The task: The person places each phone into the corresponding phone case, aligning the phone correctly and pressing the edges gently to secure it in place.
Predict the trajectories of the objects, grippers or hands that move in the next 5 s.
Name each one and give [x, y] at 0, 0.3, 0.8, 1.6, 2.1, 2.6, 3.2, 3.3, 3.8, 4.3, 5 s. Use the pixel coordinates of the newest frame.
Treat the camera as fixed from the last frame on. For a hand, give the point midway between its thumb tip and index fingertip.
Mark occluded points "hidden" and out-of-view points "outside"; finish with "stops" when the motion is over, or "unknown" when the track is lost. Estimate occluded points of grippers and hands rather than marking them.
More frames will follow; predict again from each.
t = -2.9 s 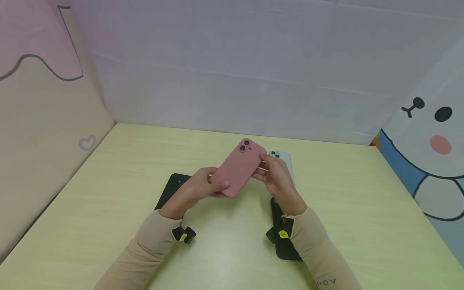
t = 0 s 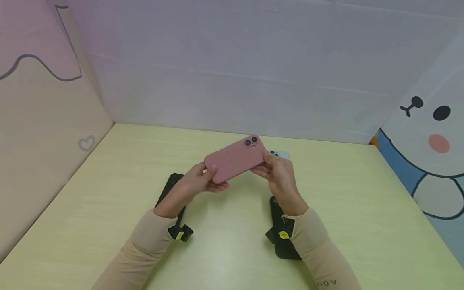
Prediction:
pink phone case: [235, 159] [234, 158] [235, 149] [233, 154] [231, 160] [228, 171] [232, 160] [233, 160] [234, 158] [233, 158] [233, 167]
left hand: [219, 166] [218, 165] [213, 159] [210, 157] [206, 157] [206, 160] [207, 161] [209, 162] [218, 170] [218, 172] [223, 172]
right hand: [261, 152] [261, 151] [260, 150] [258, 153] [254, 152] [250, 155] [256, 152] [257, 152] [261, 152] [257, 152] [254, 158]

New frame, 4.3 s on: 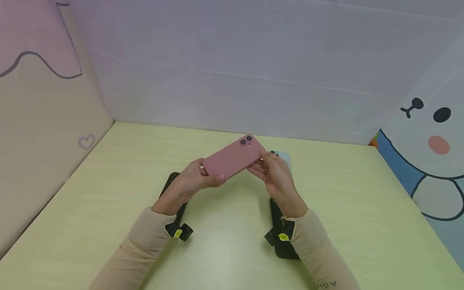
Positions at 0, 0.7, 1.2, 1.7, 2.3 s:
pink phone case: [233, 158] [234, 166] [234, 170] [232, 172] [230, 175]
left hand: [219, 171] [224, 171] [227, 176] [225, 181] [225, 184]
right hand: [258, 152] [254, 158] [253, 160] [250, 162] [255, 161]

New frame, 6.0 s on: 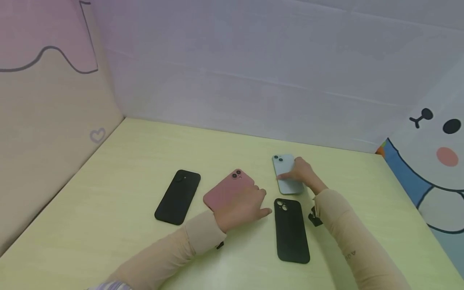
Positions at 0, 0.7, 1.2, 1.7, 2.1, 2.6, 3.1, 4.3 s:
light blue phone: [287, 174] [288, 173] [293, 172] [294, 172] [295, 173] [296, 172] [297, 173] [290, 180]
black phone case: [291, 230] [291, 230] [292, 230] [292, 232] [291, 231] [289, 227] [286, 222] [269, 199]
left hand: [264, 208] [277, 208] [281, 205] [283, 203] [279, 202] [278, 198] [275, 191] [256, 171]
right hand: [287, 169] [295, 166] [302, 166] [303, 167] [304, 167] [306, 167] [306, 167] [297, 171]

